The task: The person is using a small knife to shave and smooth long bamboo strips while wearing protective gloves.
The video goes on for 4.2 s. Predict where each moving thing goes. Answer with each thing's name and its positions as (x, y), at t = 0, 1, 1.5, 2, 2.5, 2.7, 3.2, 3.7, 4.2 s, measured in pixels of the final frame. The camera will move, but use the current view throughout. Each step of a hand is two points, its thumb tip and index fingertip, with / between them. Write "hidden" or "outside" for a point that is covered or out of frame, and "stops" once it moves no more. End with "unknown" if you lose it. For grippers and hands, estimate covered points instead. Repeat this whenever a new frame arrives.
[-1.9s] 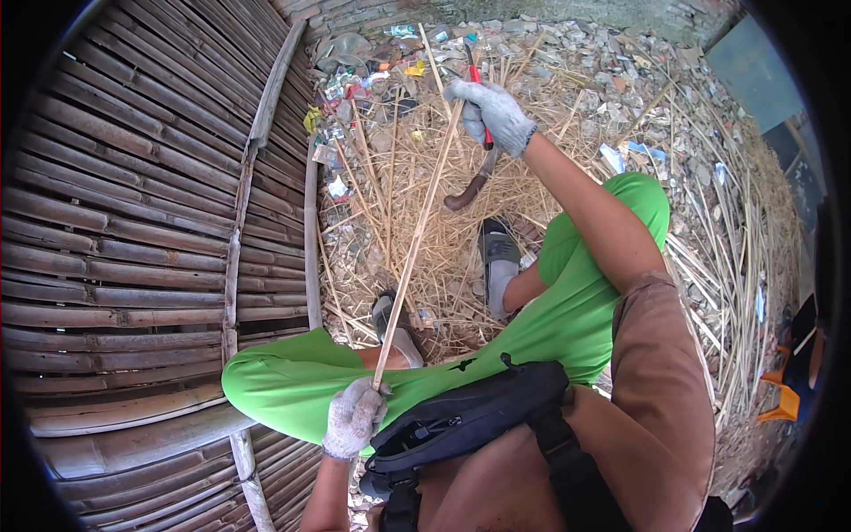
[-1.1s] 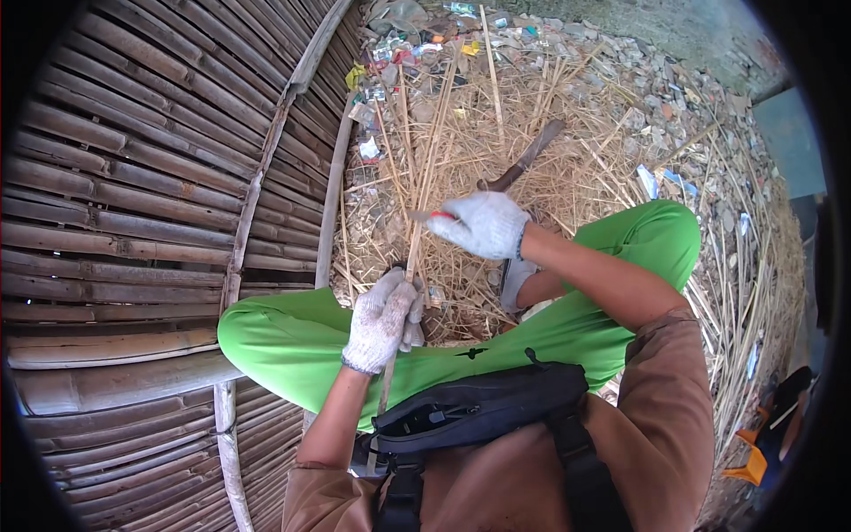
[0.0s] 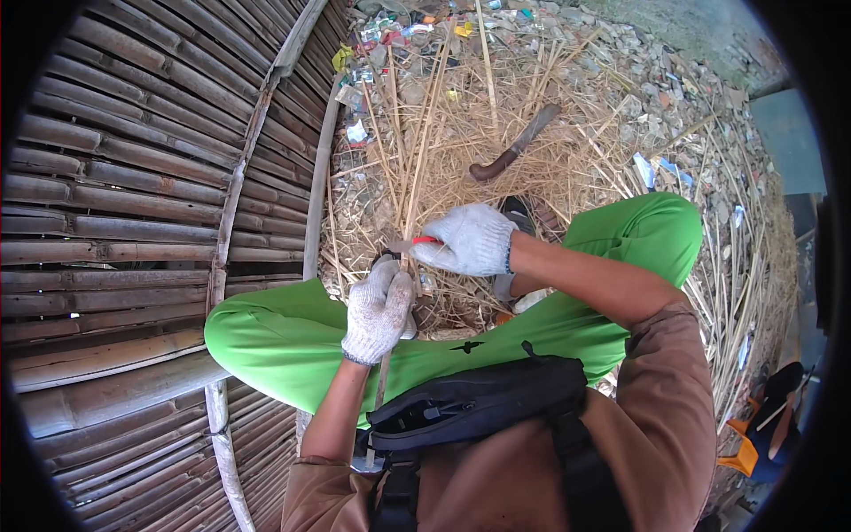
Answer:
long thin bamboo strip: (410, 226) (408, 226) (402, 230) (404, 235) (425, 235) (421, 234) (411, 228) (401, 221) (419, 227)
small red-handled knife: (425, 241) (421, 246) (442, 181) (433, 218) (447, 180) (439, 182) (429, 242) (423, 227) (468, 141)
left hand: (407, 273)/(405, 286) (409, 274)/(404, 279) (400, 284)/(401, 296) (403, 287)/(400, 300) (409, 296)/(414, 298) (409, 273)/(421, 272) (409, 268)/(408, 280) (401, 269)/(396, 269) (406, 291)/(404, 302)
right hand: (418, 255)/(443, 247) (412, 261)/(437, 254) (439, 186)/(451, 190) (434, 221)/(457, 224) (423, 191)/(426, 209) (424, 197)/(427, 213) (419, 258)/(443, 247) (418, 246)/(440, 231) (457, 160)/(479, 167)

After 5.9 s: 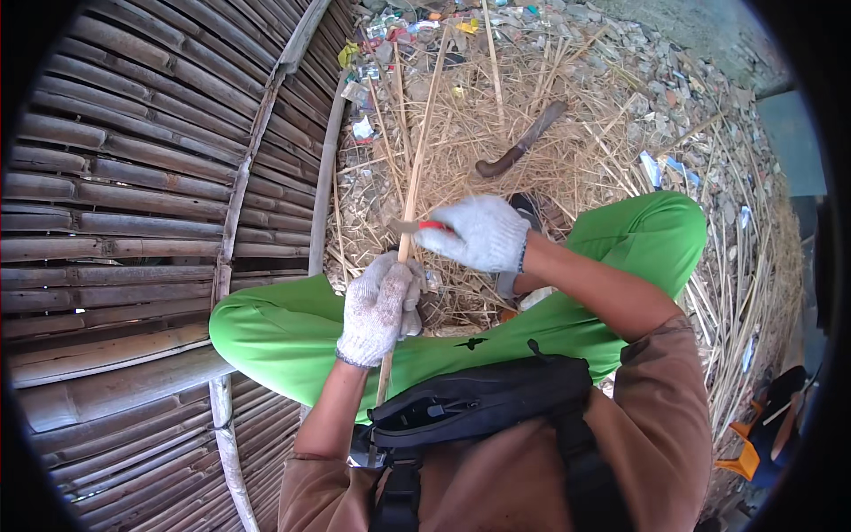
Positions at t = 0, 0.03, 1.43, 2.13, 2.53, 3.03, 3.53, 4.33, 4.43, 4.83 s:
long thin bamboo strip: (408, 219) (407, 219) (418, 226) (441, 243) (407, 250) (404, 245) (425, 245) (401, 245) (415, 249) (402, 255)
small red-handled knife: (431, 226) (428, 234) (452, 174) (497, 128) (427, 233) (443, 168) (477, 119) (433, 216) (448, 169) (433, 223)
left hand: (403, 264)/(417, 274) (403, 266)/(416, 276) (417, 271)/(424, 276) (419, 314)/(422, 313) (405, 289)/(414, 292) (398, 299)/(405, 306) (406, 313)/(418, 320) (403, 265)/(414, 270) (409, 274)/(418, 280) (404, 277)/(418, 286)
right hand: (421, 237)/(446, 233) (420, 242)/(446, 237) (443, 184)/(473, 192) (474, 138)/(496, 153) (419, 248)/(445, 240) (443, 185)/(470, 186) (463, 121)/(462, 144) (427, 225)/(457, 218) (438, 189)/(469, 191) (427, 237)/(451, 229)

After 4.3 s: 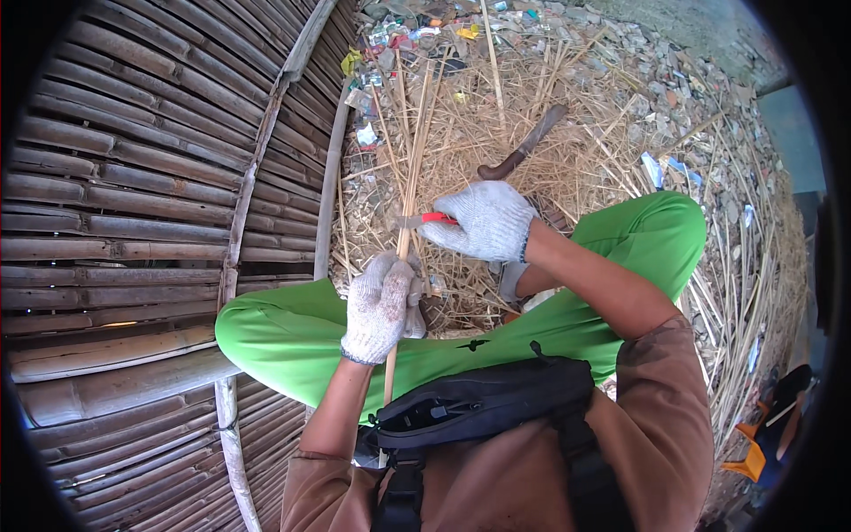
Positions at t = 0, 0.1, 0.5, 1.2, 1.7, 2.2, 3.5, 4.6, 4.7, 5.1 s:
long thin bamboo strip: (403, 246) (416, 250) (403, 255) (389, 251) (397, 251) (420, 257) (404, 264) (417, 254) (421, 253) (408, 277)
small red-handled knife: (435, 218) (448, 172) (434, 224) (453, 186) (448, 188) (463, 154) (430, 219) (485, 103) (480, 100) (445, 200)
left hand: (405, 266)/(416, 270) (410, 275)/(420, 280) (405, 277)/(419, 286) (390, 283)/(401, 287) (398, 282)/(411, 283) (412, 308)/(418, 309) (404, 299)/(415, 307) (397, 319)/(408, 325) (411, 298)/(424, 302) (417, 237)/(429, 244)
right hand: (428, 227)/(458, 220) (439, 191)/(469, 193) (428, 238)/(452, 231) (446, 198)/(471, 194) (441, 206)/(468, 198) (463, 156)/(485, 160) (425, 228)/(456, 223) (468, 104)/(472, 129) (453, 112)/(464, 133) (435, 210)/(462, 203)

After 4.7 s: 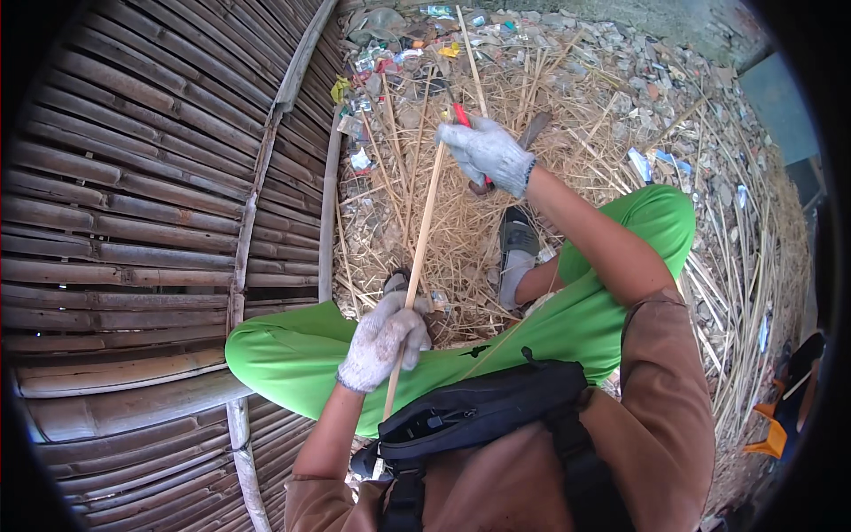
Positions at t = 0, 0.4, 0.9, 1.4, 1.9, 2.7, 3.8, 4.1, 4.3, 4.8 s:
long thin bamboo strip: (418, 266) (407, 290) (406, 296) (420, 304) (414, 308) (407, 307) (417, 321) (405, 317) (410, 309) (406, 325)
small red-handled knife: (463, 117) (437, 215) (469, 157) (465, 180) (443, 238) (435, 238) (457, 191) (455, 201) (437, 255) (490, 152)
left hand: (410, 309)/(423, 312) (412, 251)/(425, 257) (410, 279)/(423, 284) (420, 290)/(431, 299) (420, 280)/(430, 290) (410, 292)/(423, 300) (418, 324)/(426, 329) (410, 314)/(421, 322) (415, 310)/(426, 317) (408, 337)/(419, 344)
right hand: (438, 130)/(451, 150) (428, 225)/(454, 217) (462, 166)/(482, 170) (454, 194)/(477, 193) (437, 249)/(463, 241) (430, 249)/(451, 240) (447, 208)/(475, 212) (447, 212)/(474, 214) (432, 261)/(463, 254) (483, 164)/(502, 170)

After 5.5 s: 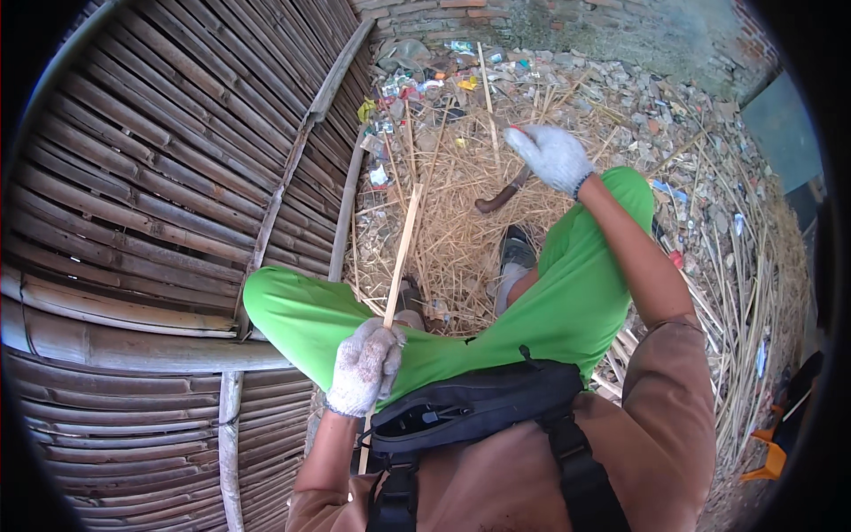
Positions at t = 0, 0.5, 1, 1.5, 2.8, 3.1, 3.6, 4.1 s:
long thin bamboo strip: (388, 319) (408, 331) (398, 339) (379, 361) (401, 345) (384, 354) stops
small red-handled knife: (519, 130) (444, 200) (440, 215) (437, 184) (445, 237) (473, 172) (435, 241) (530, 140)
left hand: (387, 330)/(401, 340) (424, 269)/(436, 267) (410, 261)/(423, 263) (390, 289)/(400, 296) (416, 285)/(415, 282) (403, 301)/(411, 310) (396, 297)/(407, 305) (396, 298)/(407, 309)
right hand: (504, 130)/(524, 144) (425, 214)/(439, 209) (429, 231)/(455, 223) (434, 195)/(456, 194) (438, 252)/(460, 241) (470, 193)/(497, 196) (426, 254)/(456, 242) (508, 145)/(531, 156)

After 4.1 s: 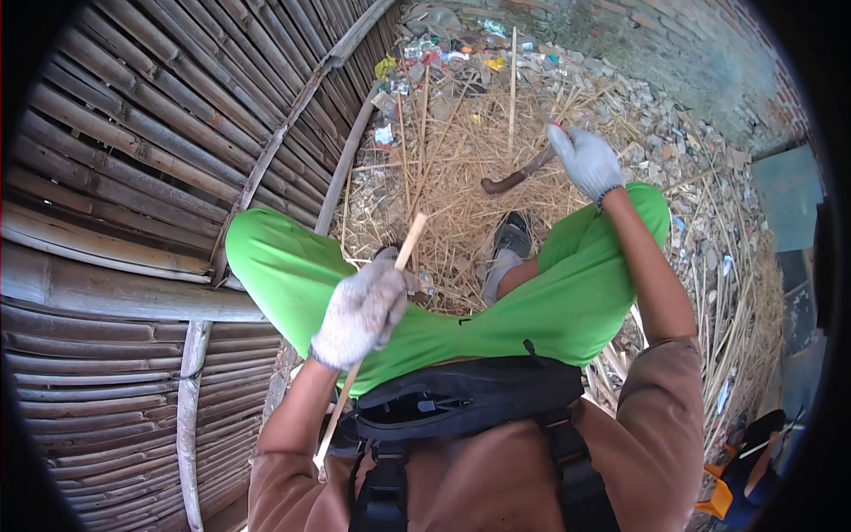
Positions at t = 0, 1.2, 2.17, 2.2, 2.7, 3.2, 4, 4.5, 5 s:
long thin bamboo strip: (372, 326) (420, 282) (435, 104) (440, 109) (450, 132) (438, 141) (409, 157) (425, 151) (411, 154)
small red-handled knife: (558, 128) (528, 124) (608, 11) (609, 5) (474, 56) (454, 101) (422, 177) (470, 57) (424, 166)
left hand: (401, 263)/(409, 276) (427, 262)/(436, 271) (349, 182)/(352, 173) (362, 181)/(366, 174) (446, 149)/(458, 157) (426, 184)/(438, 193) (409, 191)/(416, 195) (411, 189)/(423, 196) (406, 191)/(413, 193)
right hand: (537, 126)/(554, 143) (507, 131)/(525, 145) (591, 33)/(594, 19) (588, 23)/(592, 10) (447, 60)/(469, 75) (451, 64)/(464, 74) (422, 188)/(438, 179) (453, 73)/(474, 80) (421, 172)/(445, 168)

